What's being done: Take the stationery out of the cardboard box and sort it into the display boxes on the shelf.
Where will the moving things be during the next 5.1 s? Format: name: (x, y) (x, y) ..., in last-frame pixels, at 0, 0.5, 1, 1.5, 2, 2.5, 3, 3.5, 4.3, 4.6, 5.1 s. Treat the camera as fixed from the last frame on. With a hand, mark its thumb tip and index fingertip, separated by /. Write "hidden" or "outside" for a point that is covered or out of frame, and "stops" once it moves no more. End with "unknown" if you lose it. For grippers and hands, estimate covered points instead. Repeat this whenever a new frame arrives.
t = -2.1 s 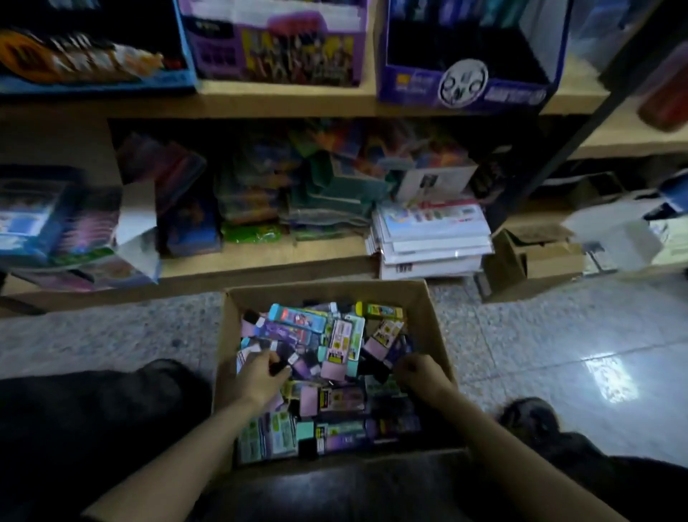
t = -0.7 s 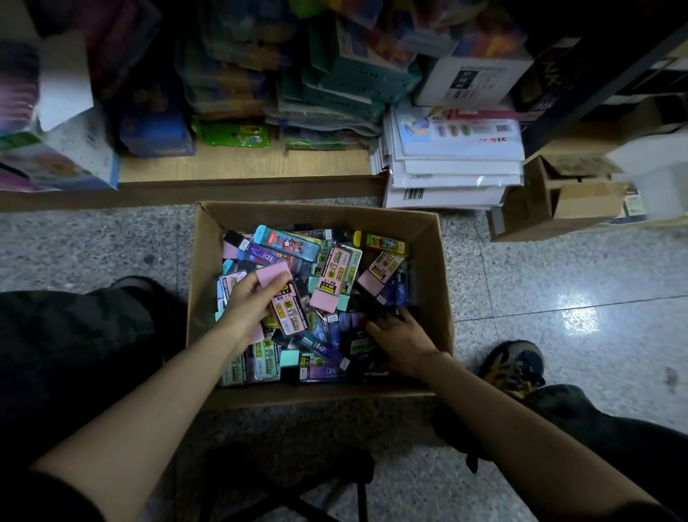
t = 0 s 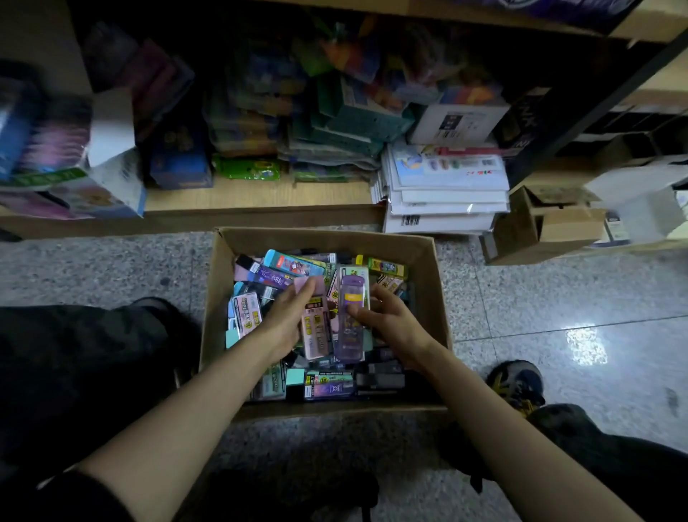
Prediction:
pink-capped lead refill case: (314, 322) (314, 234) (96, 6) outside outside outside outside outside outside outside outside
mint-capped lead refill case: (354, 293) (347, 241) outside outside outside outside outside stops
purple cartoon lead refill case: (350, 317) (307, 252) (88, 49) outside outside outside outside outside outside outside outside
left hand: (316, 278)/(328, 286) (312, 205)/(321, 211) outside outside unknown
right hand: (347, 309)/(348, 295) (336, 266)/(341, 230) outside outside outside outside unknown

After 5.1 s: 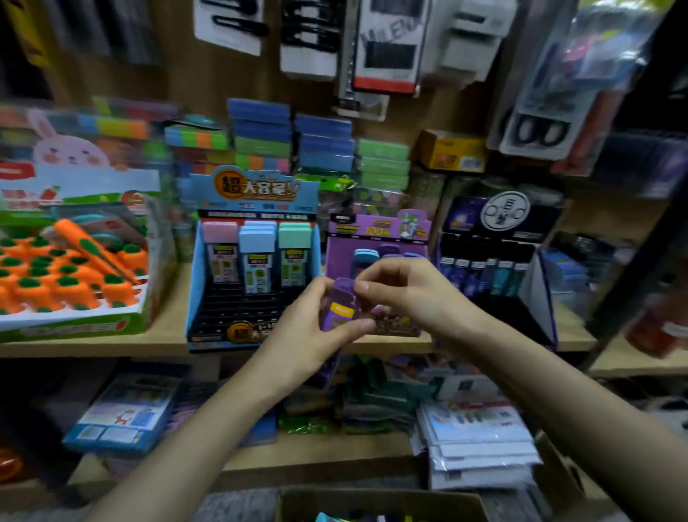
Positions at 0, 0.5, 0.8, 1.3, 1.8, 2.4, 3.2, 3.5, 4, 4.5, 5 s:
purple cartoon lead refill case: (334, 328) (399, 249) (385, 274) (384, 264) stops
mint-capped lead refill case: hidden hidden hidden hidden hidden hidden hidden hidden outside (394, 517) (448, 446)
slim teal lead tube with black cap: hidden hidden hidden hidden hidden hidden hidden hidden outside outside (482, 453)
slim purple lead tube with black cap: hidden hidden hidden hidden hidden hidden hidden hidden outside outside (446, 452)
left hand: (373, 320)/(357, 299) (366, 335)/(366, 294) (364, 336)/(367, 293) (369, 470)/(370, 460) outside outside outside outside outside (411, 512)/(410, 505) (458, 433)/(456, 416)
right hand: (353, 287)/(354, 293) (422, 220)/(420, 223) (394, 256)/(396, 250) (450, 425)/(446, 418) outside outside outside outside outside outside (483, 459)/(493, 452)

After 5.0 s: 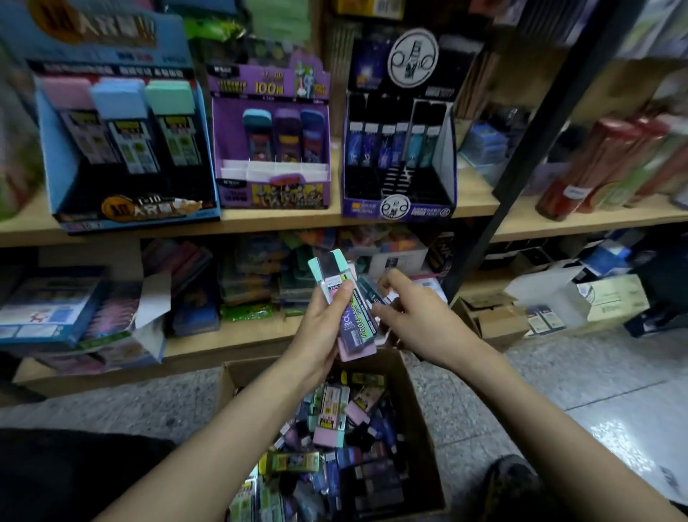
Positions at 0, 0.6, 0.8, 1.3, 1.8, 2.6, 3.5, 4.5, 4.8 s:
pink-capped lead refill case: (354, 336) (321, 206) (315, 189) (309, 174) (312, 180) (304, 219) (297, 206) (285, 200) (224, 174)
mint-capped lead refill case: (345, 297) (313, 184) (310, 174) (304, 166) (309, 167) (322, 193) (309, 181) (309, 183) (257, 184)
slim teal lead tube with black cap: (371, 297) (432, 168) (440, 131) (417, 128) (413, 143) (409, 114) hidden hidden hidden
slim purple lead tube with black cap: (343, 302) (307, 197) (305, 188) (298, 181) (305, 181) (373, 181) (426, 139) (426, 146) (426, 146)
left hand: (352, 285)/(356, 273) (319, 166)/(324, 161) (315, 156)/(320, 149) (307, 149)/(314, 141) (316, 147)/(324, 140) (332, 165)/(346, 173) (313, 152)/(329, 159) (321, 159)/(324, 154) (262, 156)/(264, 151)
right hand: (372, 302)/(380, 296) (445, 160)/(450, 156) (442, 121)/(446, 121) (399, 131)/(411, 128) (408, 126)/(422, 137) (383, 135)/(390, 141) (431, 114)/(428, 106) (329, 127)/(331, 141) (272, 131)/(274, 142)

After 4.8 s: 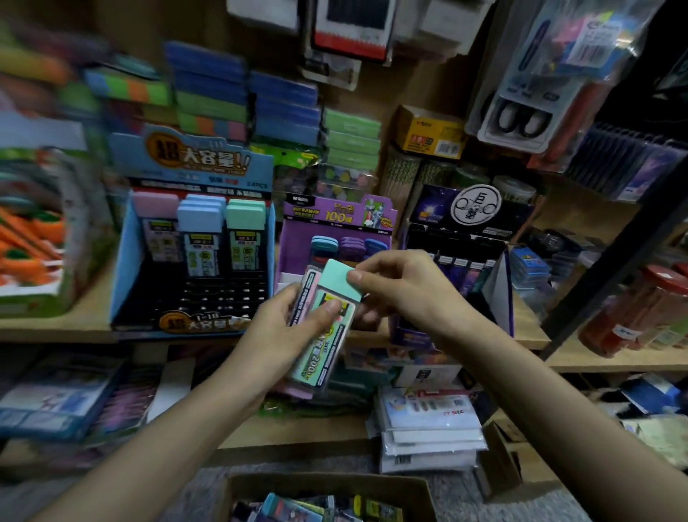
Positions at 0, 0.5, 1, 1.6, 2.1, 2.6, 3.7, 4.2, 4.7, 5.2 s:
pink-capped lead refill case: (301, 323) (148, 289) (165, 289) (138, 248) (159, 193) (161, 233) (157, 220) stops
mint-capped lead refill case: (326, 325) (238, 220) (240, 243) stops
blue cartoon lead refill case: (290, 510) (290, 510) (290, 510) (290, 510) (290, 510) (290, 510) (290, 510) (290, 510) outside outside
left hand: (338, 302)/(337, 291) (134, 239)/(152, 240) (146, 241)/(164, 244) (84, 218)/(88, 217) (141, 275)/(107, 244) (168, 307)/(137, 252) (267, 489)/(263, 482) outside outside/(301, 514) outside
right hand: (348, 274)/(347, 282) (246, 185)/(256, 185) (244, 218)/(252, 206) (178, 261)/(189, 268) (164, 165)/(160, 163) (141, 205)/(146, 195) (351, 488)/(352, 487) outside outside outside

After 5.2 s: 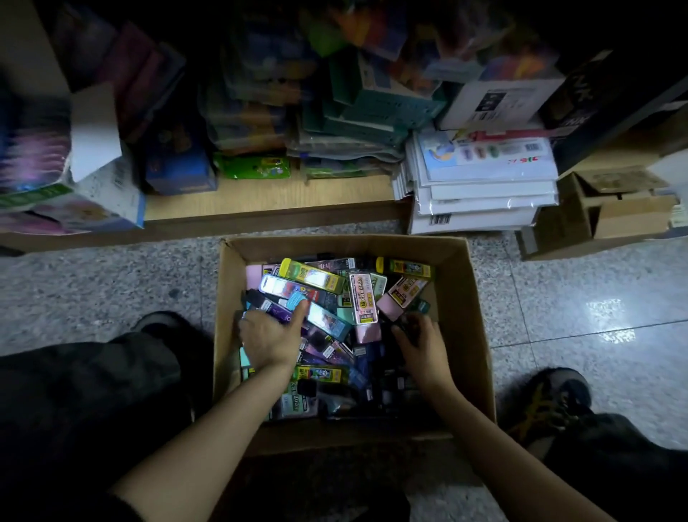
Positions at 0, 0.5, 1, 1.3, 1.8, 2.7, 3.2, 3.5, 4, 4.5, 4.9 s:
pink-capped lead refill case: (364, 307) (358, 312) (339, 350) (345, 362) (393, 346) (552, 163) hidden hidden hidden hidden hidden
blue cartoon lead refill case: (319, 315) (324, 312) (288, 325) (270, 336) (294, 354) (349, 233) hidden hidden hidden hidden hidden
slim dark lead tube with black cap: hidden (315, 288) (281, 285) (269, 290) (301, 302) (357, 77) hidden hidden hidden hidden hidden
left hand: (304, 300)/(264, 321) (338, 316)/(309, 300) (296, 308)/(288, 314) (279, 317)/(279, 316) (305, 330)/(305, 325) (385, 177)/(385, 164) unknown
right hand: (395, 326)/(404, 314) (346, 319)/(371, 303) (338, 367)/(352, 348) (342, 379)/(346, 363) (387, 358)/(390, 346) (558, 174)/(549, 160) unknown

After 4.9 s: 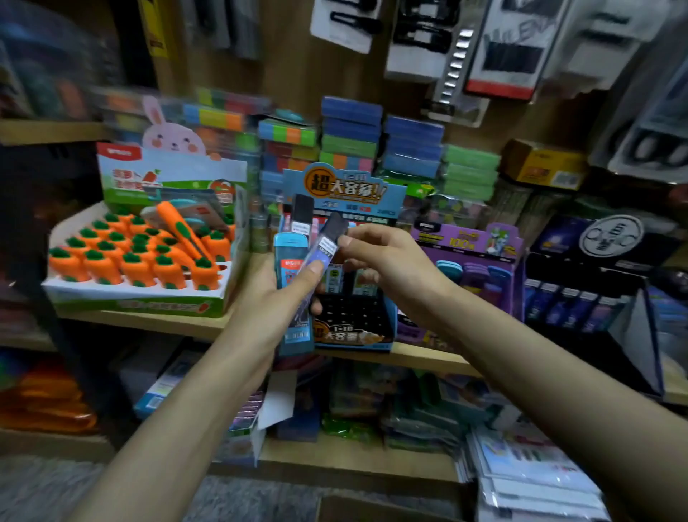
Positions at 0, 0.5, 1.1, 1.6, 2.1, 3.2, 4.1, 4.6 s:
blue cartoon lead refill case: (294, 293) (458, 334) (489, 344) (509, 351) (526, 356) (482, 335) (465, 260) (440, 276)
slim blue-violet lead tube with black cap: (319, 258) (565, 274) (636, 311) (620, 314) (674, 317) hidden hidden hidden
slim dark lead tube with black cap: (301, 221) (489, 272) (524, 289) (546, 297) (557, 305) (536, 302) hidden hidden
left hand: (317, 257)/(318, 255) (483, 296)/(488, 308) (516, 313)/(518, 319) (538, 323)/(534, 327) (551, 326)/(560, 337) (495, 297)/(503, 303) (426, 313)/(387, 277) (406, 328)/(395, 289)
right hand: (336, 239)/(333, 245) (590, 246)/(608, 250) (655, 294)/(654, 289) (639, 296)/(641, 295) (560, 295)/(550, 310) (539, 282)/(538, 293) (487, 231)/(482, 229) (447, 259)/(448, 249)

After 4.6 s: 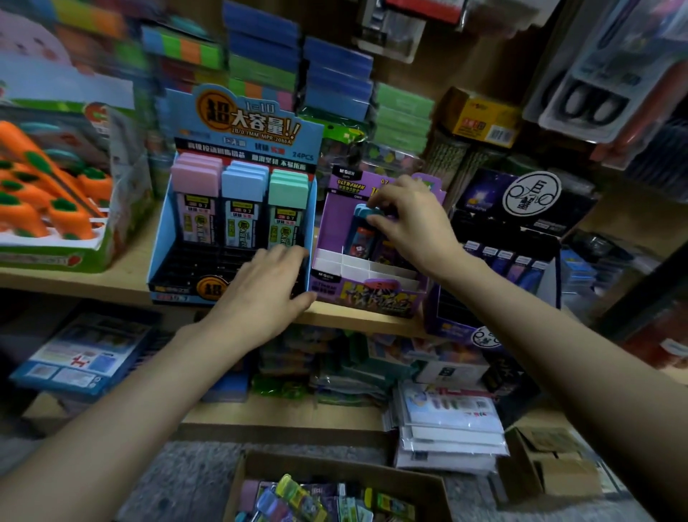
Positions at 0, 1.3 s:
left hand: (319, 286)/(311, 244) outside
right hand: (368, 213)/(371, 202) outside

